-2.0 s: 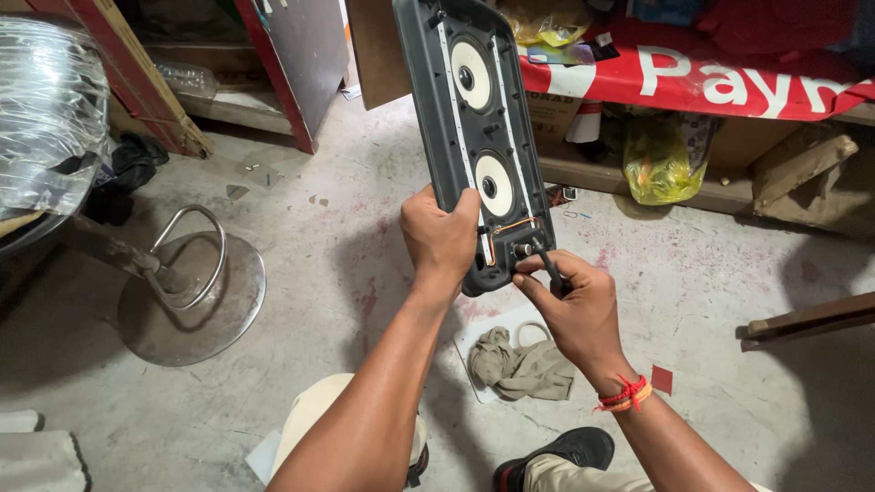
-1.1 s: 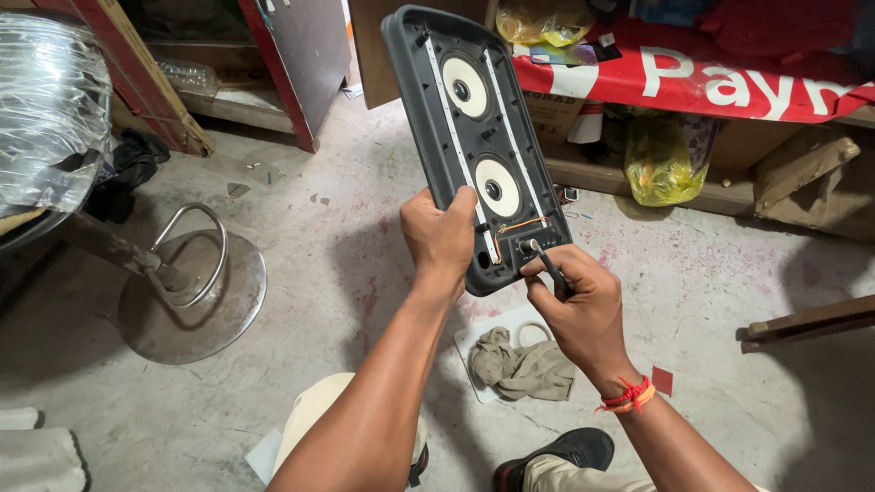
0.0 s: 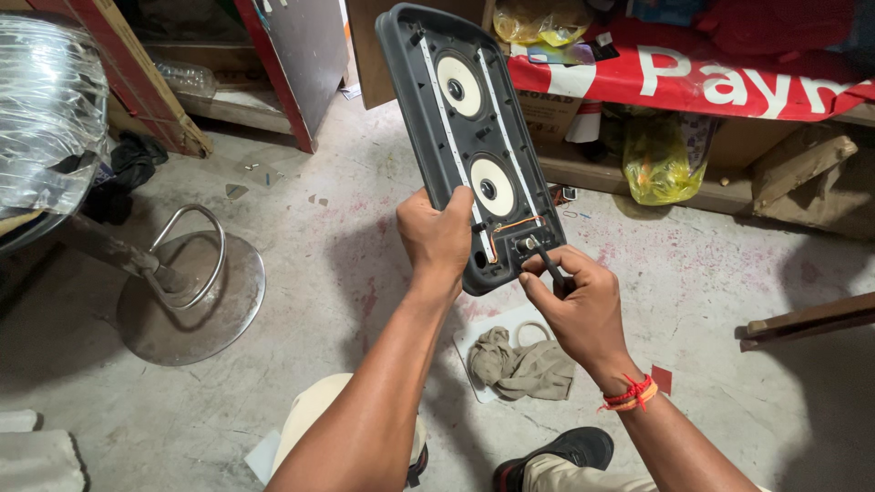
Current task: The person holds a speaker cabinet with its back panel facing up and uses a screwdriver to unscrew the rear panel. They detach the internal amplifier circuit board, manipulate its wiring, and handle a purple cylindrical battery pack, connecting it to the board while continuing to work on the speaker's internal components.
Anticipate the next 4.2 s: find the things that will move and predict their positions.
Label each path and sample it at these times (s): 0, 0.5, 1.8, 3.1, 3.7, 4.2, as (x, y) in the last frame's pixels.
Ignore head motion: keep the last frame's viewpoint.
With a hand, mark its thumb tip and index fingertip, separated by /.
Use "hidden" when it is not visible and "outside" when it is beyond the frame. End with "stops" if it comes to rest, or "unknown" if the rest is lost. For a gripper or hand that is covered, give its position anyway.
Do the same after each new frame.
black speaker panel with two white cones: (473, 141) (475, 141) (508, 147) (535, 123) (511, 98) (463, 64)
small black screwdriver: (552, 267) (550, 269) (596, 261) hidden hidden (503, 180)
left hand: (462, 192)/(468, 212) (463, 191)/(469, 209) (460, 192)/(482, 184) (478, 174)/(507, 168) (459, 144)/(485, 137) (420, 106)/(439, 102)
right hand: (527, 276)/(528, 272) (524, 278)/(525, 271) (560, 258)/(577, 253) (508, 242)/(519, 240) (486, 203)/(494, 197) (488, 194)/(489, 181)

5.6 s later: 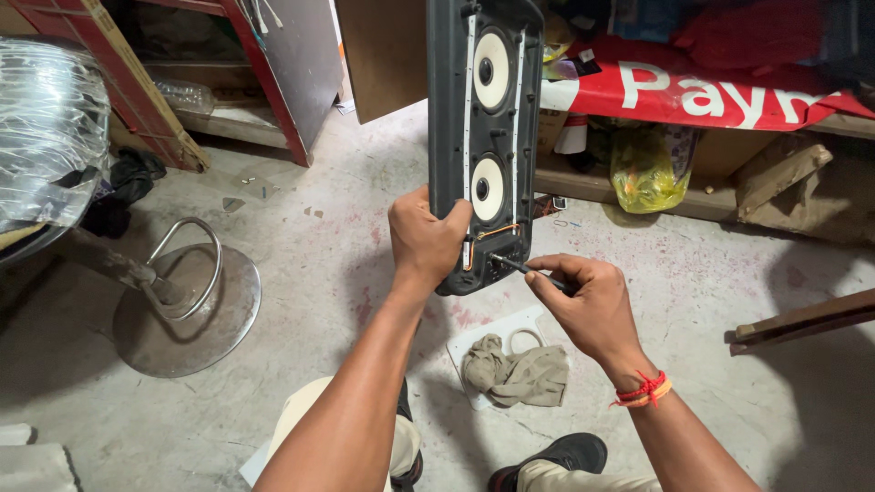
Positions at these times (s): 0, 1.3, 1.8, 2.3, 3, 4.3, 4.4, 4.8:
black speaker panel with two white cones: (485, 137) (504, 152) (511, 152) (515, 152) (527, 158) (548, 166) stops
small black screwdriver: (530, 272) (539, 282) (542, 283) (541, 286) (530, 291) (556, 280) (556, 278) (567, 275)
left hand: (461, 199)/(461, 206) (477, 211)/(477, 219) (483, 212)/(481, 220) (485, 214)/(483, 224) (491, 222)/(491, 228) (522, 220)/(520, 230) (523, 221)/(521, 232) (531, 217)/(530, 222)
right hand: (532, 276)/(532, 268) (540, 286)/(539, 278) (545, 286)/(544, 279) (542, 287)/(542, 282) (539, 290)/(526, 311) (560, 280)/(567, 288) (564, 279)/(567, 291) (567, 280)/(571, 276)

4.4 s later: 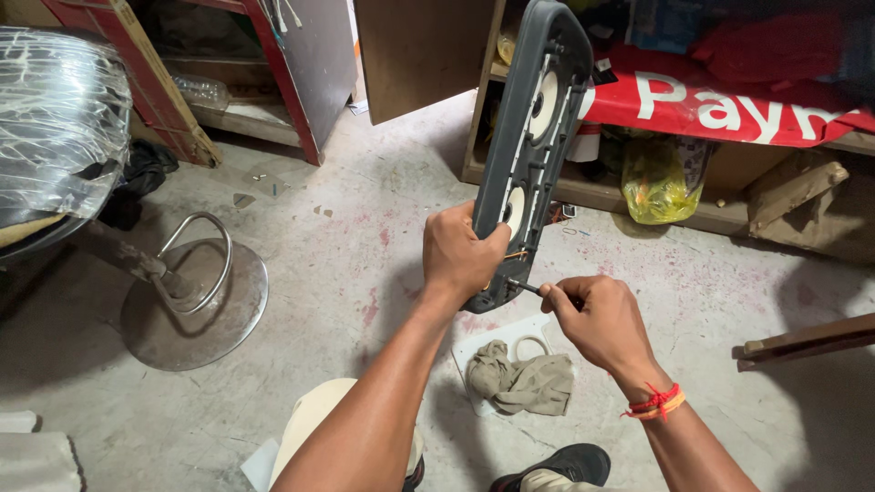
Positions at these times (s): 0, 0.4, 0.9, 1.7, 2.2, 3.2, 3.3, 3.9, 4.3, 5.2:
black speaker panel with two white cones: (525, 160) (534, 160) (536, 159) (536, 141) (533, 138) (535, 131) (533, 130) (534, 122) (541, 125) (533, 126)
small black screwdriver: (539, 290) (551, 286) (558, 280) (560, 258) (552, 249) (552, 234) (552, 235) (566, 199) stops
left hand: (498, 223)/(495, 236) (508, 219)/(507, 225) (514, 212)/(511, 222) (517, 193)/(511, 201) (515, 186)/(510, 196) (517, 174)/(513, 184) (515, 174)/(512, 183) (521, 159)/(517, 167) (528, 159)/(523, 168) (519, 160)/(519, 166)
right hand: (547, 291)/(551, 305) (551, 292)/(556, 287) (553, 281)/(561, 280) (553, 262)/(567, 259) (552, 249)/(559, 249) (553, 237)/(557, 234) (553, 238)/(557, 235) (546, 207)/(548, 205) stops

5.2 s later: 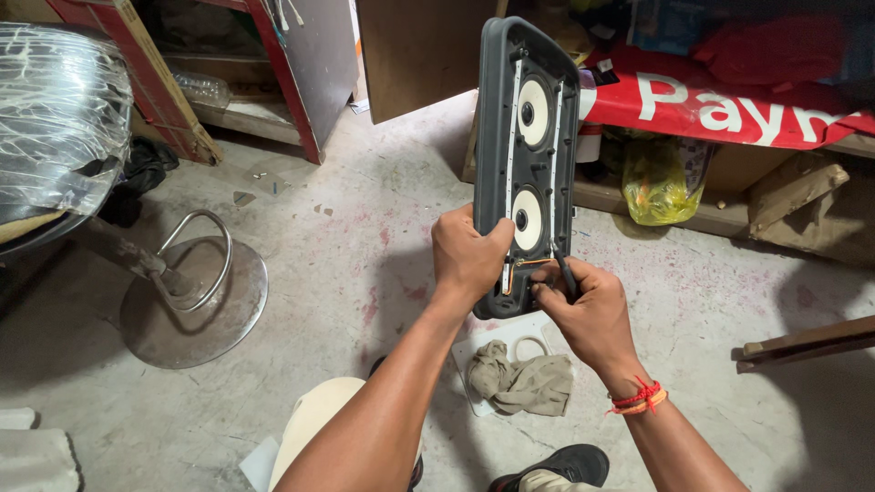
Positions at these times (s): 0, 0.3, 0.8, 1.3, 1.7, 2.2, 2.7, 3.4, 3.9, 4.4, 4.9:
black speaker panel with two white cones: (526, 168) (525, 167) (514, 162) (540, 142) (535, 150) (444, 144) (461, 155) (462, 144) (471, 142) (471, 142) (478, 145)
small black screwdriver: (566, 273) (582, 268) hidden hidden hidden (566, 255) (576, 247) (536, 251) (524, 249) (524, 251) (516, 253)
left hand: (503, 219)/(504, 226) (501, 216)/(501, 224) (466, 197)/(484, 192) (486, 190)/(512, 184) (477, 200)/(505, 190) (412, 183)/(421, 181) (438, 191)/(444, 194) (440, 195)/(442, 206) (446, 189)/(447, 198) stops
right hand: (540, 289)/(539, 282) (550, 276)/(551, 271) (625, 237)/(633, 259) (515, 248)/(528, 258) (511, 267)/(522, 273) (564, 259)/(556, 225) (574, 256)/(575, 210) (536, 259)/(533, 247) (525, 257)/(521, 246) (524, 257)/(521, 247) (520, 260)/(515, 257)

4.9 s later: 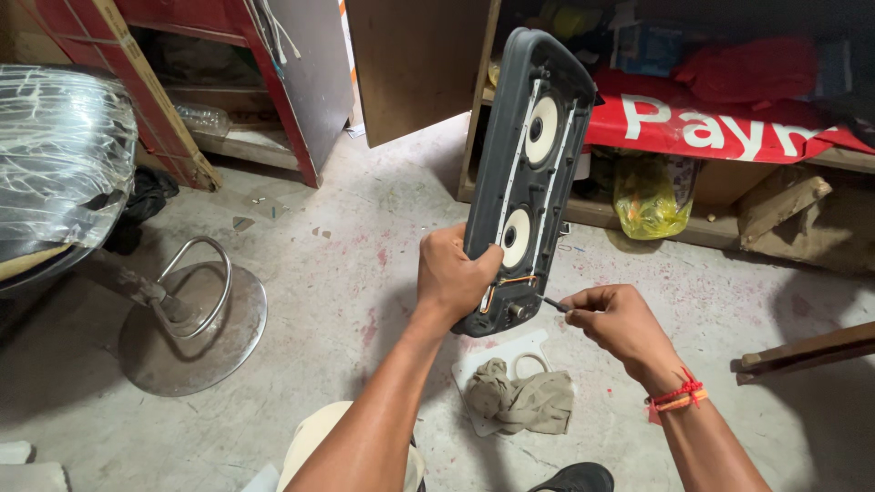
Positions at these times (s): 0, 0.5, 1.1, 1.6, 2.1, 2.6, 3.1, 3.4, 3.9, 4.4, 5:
black speaker panel with two white cones: (525, 186) (526, 187) (518, 194) (510, 192) (506, 193) (511, 195) (507, 194) (512, 196) (515, 195) (518, 197) (522, 200)
small black screwdriver: (562, 307) (568, 308) (552, 310) (552, 307) (558, 310) (550, 312) (549, 309) (556, 312) (550, 312) (541, 314) (550, 317)
left hand: (491, 243)/(492, 251) (493, 245)/(492, 248) (486, 251)/(487, 254) (479, 252)/(481, 259) (476, 246)/(478, 255) (480, 251)/(480, 260) (478, 251)/(478, 262) (484, 253)/(484, 264) (485, 253)/(488, 259) stops
right hand: (568, 316)/(560, 311) (574, 306)/(565, 318) (557, 311)/(553, 330) (559, 312)/(560, 315) (563, 315)/(557, 301) (554, 310)/(555, 336) (555, 315)/(555, 313) (560, 321)/(556, 310) (552, 320)/(552, 320) (540, 318)/(550, 341) (551, 319)/(560, 328)

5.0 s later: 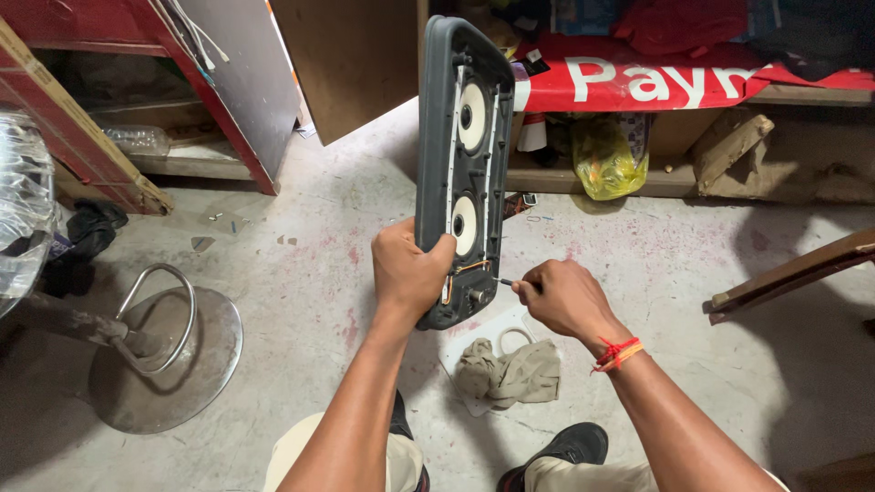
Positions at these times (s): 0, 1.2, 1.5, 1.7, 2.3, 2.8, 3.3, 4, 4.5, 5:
small black screwdriver: (514, 284) (519, 286) (530, 285) (523, 284) (526, 282) (525, 279) (530, 279) stops
right hand: (515, 286)/(526, 294) (525, 288)/(540, 295) (531, 294)/(539, 287) (529, 288)/(545, 290) (530, 283)/(549, 291) (531, 278)/(546, 283) (529, 282)/(545, 280) (534, 287)/(544, 282) stops

